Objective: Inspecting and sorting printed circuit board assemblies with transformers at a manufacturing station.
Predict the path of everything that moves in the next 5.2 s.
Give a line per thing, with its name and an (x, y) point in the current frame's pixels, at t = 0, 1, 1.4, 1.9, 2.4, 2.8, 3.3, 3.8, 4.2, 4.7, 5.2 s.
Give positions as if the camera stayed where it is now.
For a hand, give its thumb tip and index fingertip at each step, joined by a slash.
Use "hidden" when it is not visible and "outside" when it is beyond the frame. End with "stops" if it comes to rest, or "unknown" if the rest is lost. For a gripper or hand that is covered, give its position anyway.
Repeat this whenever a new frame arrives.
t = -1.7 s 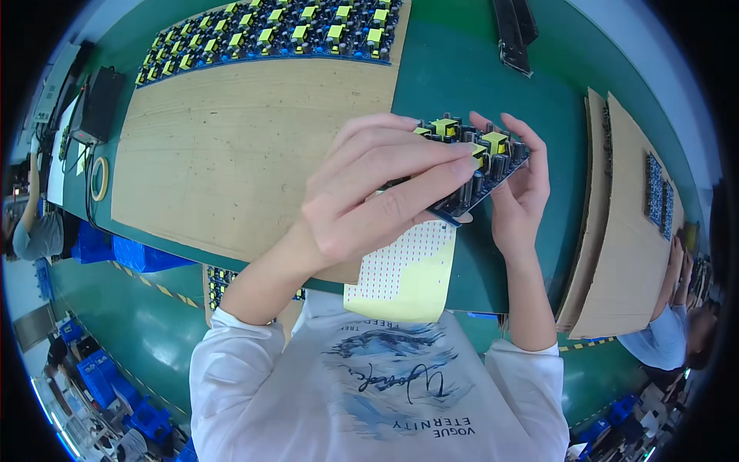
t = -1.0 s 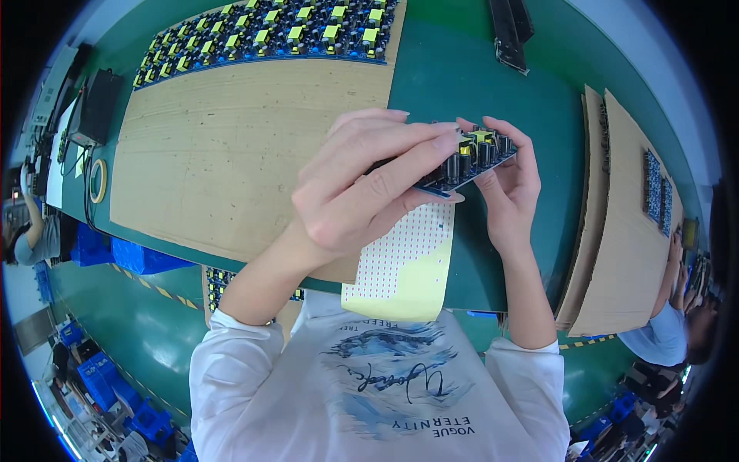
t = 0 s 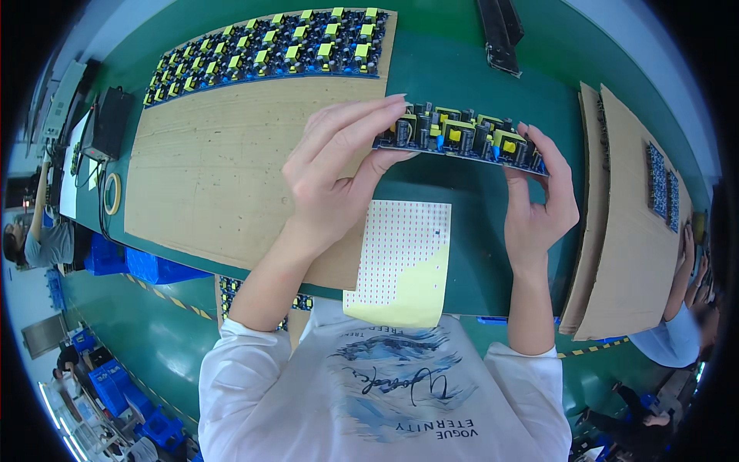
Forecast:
blue circuit board panel with yellow transformers: (458, 137) (449, 134) (448, 135) (449, 147) stops
left hand: (401, 150)/(398, 109) (387, 138)/(389, 104) (384, 140)/(386, 103) (394, 149)/(380, 94) (391, 152)/(394, 119) (392, 150)/(402, 125) (392, 149)/(405, 127) (388, 153)/(400, 127) (384, 146)/(387, 112) (395, 144)/(402, 111) (398, 150)/(396, 117)
right hand: (511, 160)/(528, 130) (502, 156)/(517, 128) (500, 159)/(518, 129) (508, 167)/(528, 138) (504, 170)/(517, 137) (491, 173)/(511, 156) (496, 173)/(509, 162) (504, 177)/(518, 166) (500, 172)/(515, 153) stops

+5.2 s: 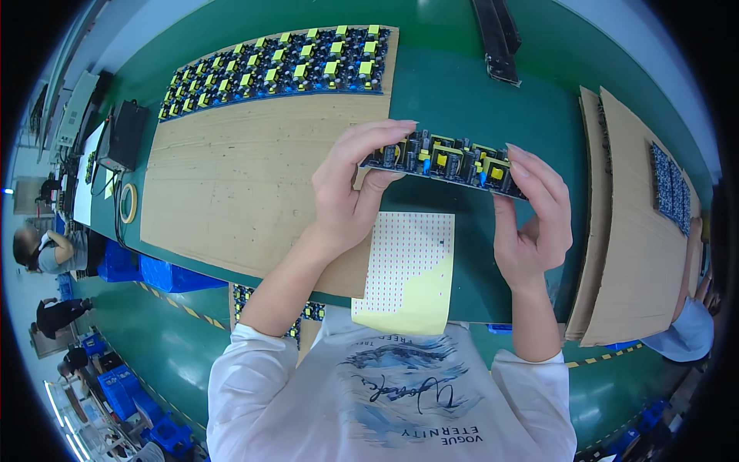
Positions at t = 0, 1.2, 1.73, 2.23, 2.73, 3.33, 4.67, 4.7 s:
blue circuit board panel with yellow transformers: (446, 161) (391, 147) (410, 106) hidden hidden (299, 170) (424, 246) (423, 246)
yellow sheet of arrow stickers: (408, 273) (408, 273) (408, 273) hidden hidden (405, 295) (392, 314) (392, 314)
left hand: (400, 164)/(396, 133) (357, 134)/(358, 114) (369, 120)/(359, 89) (362, 105)/(341, 88) unknown
right hand: (501, 184)/(513, 166) (458, 173)/(468, 152) (464, 279)/(477, 266) (387, 291)/(401, 269) (388, 294)/(395, 270) (399, 305)/(405, 294) (488, 256)/(493, 249) (487, 257)/(493, 248)

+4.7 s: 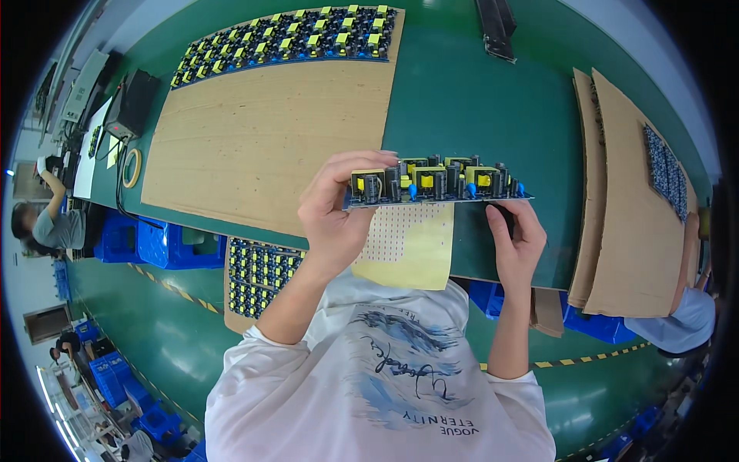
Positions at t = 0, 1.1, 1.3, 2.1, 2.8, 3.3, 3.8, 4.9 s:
blue circuit board panel with yellow transformers: (434, 184) (434, 182) (421, 161) (411, 174) (396, 183) (406, 184) (398, 182) (459, 199)
yellow sheet of arrow stickers: (406, 244) (406, 244) (406, 244) (411, 234) (425, 251) (428, 251) (426, 247) (400, 266)
left hand: (378, 191)/(381, 168) (384, 179)/(382, 163) (385, 183)/(371, 164) (378, 195)/(362, 178) (371, 192)/(368, 181) (381, 194)/(375, 186) (372, 200)/(366, 185) (410, 194)/(401, 173)
right hand: (491, 212)/(496, 203) (450, 254)/(454, 237) (456, 245)/(460, 228) (428, 282)/(438, 246) (415, 277)/(423, 264) (419, 273)/(424, 263) (417, 272)/(423, 265) (501, 215)/(498, 210)

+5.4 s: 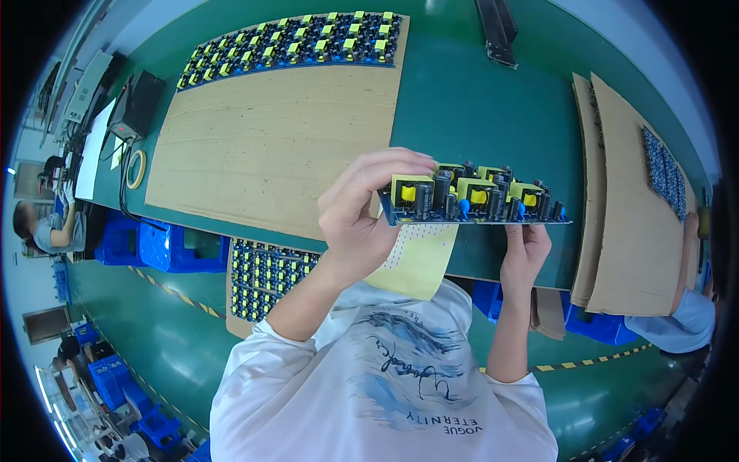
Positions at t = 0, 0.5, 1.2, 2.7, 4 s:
blue circuit board panel with yellow transformers: (473, 198) (441, 183) (461, 210) (460, 222) (431, 181)
left hand: (427, 193)/(422, 169) (389, 190)/(386, 166) (397, 195)/(422, 185) (401, 209)/(434, 194) (397, 185)/(383, 164)
right hand: (509, 214)/(509, 201) (515, 208)/(504, 209) (560, 231)/(552, 215) (469, 221)/(473, 211) (518, 196)/(513, 190)

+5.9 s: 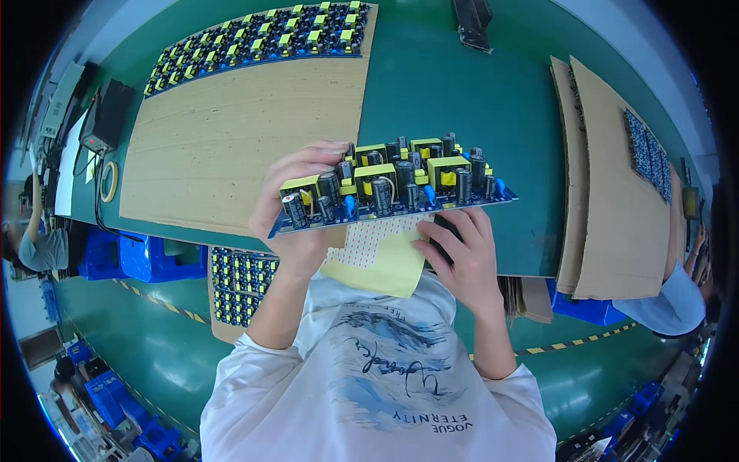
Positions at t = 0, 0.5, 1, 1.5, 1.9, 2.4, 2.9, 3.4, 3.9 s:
blue circuit board panel with yellow transformers: (387, 185) (395, 180) (390, 179) (298, 187) (338, 211) (374, 218) (392, 204) (400, 193) (388, 203)
left hand: (337, 183)/(323, 167) (347, 180)/(337, 162) (337, 177)/(332, 162) (309, 178)/(321, 158) (317, 198)/(329, 164) (320, 181)/(347, 135) (335, 185)/(294, 127) (371, 210)/(339, 156) (326, 194)/(314, 157)
right hand: (424, 245)/(430, 229) (427, 244)/(431, 227) (427, 243)/(431, 227) (425, 243)/(431, 224) (394, 266)/(433, 198) (445, 236)/(467, 213) (467, 226)/(471, 209) (452, 229)/(465, 201) (455, 219)/(475, 177)

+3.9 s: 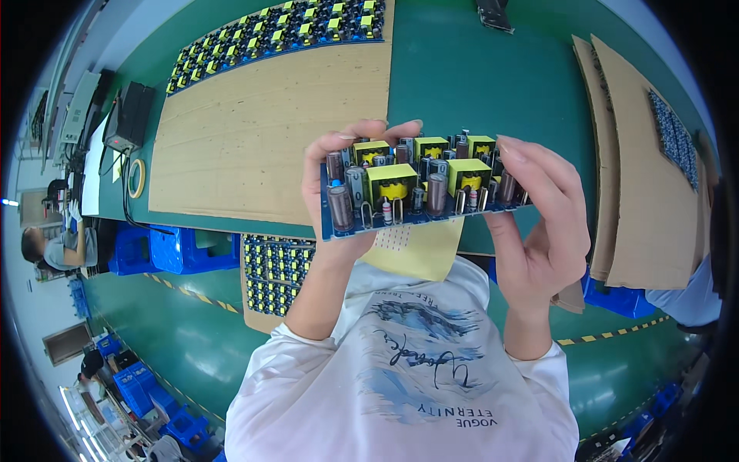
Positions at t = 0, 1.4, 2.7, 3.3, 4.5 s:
blue circuit board panel with yellow transformers: (421, 182) (405, 192) (392, 167) (392, 207) (438, 179)
left hand: (359, 175)/(345, 139) (304, 159)/(302, 100) (313, 166)/(350, 137) (386, 159)/(404, 144) (389, 221)/(372, 187)
right hand: (489, 198)/(508, 153) (499, 219)/(514, 200) (368, 250)/(359, 239) (415, 219)/(433, 164) (463, 214)/(515, 195)

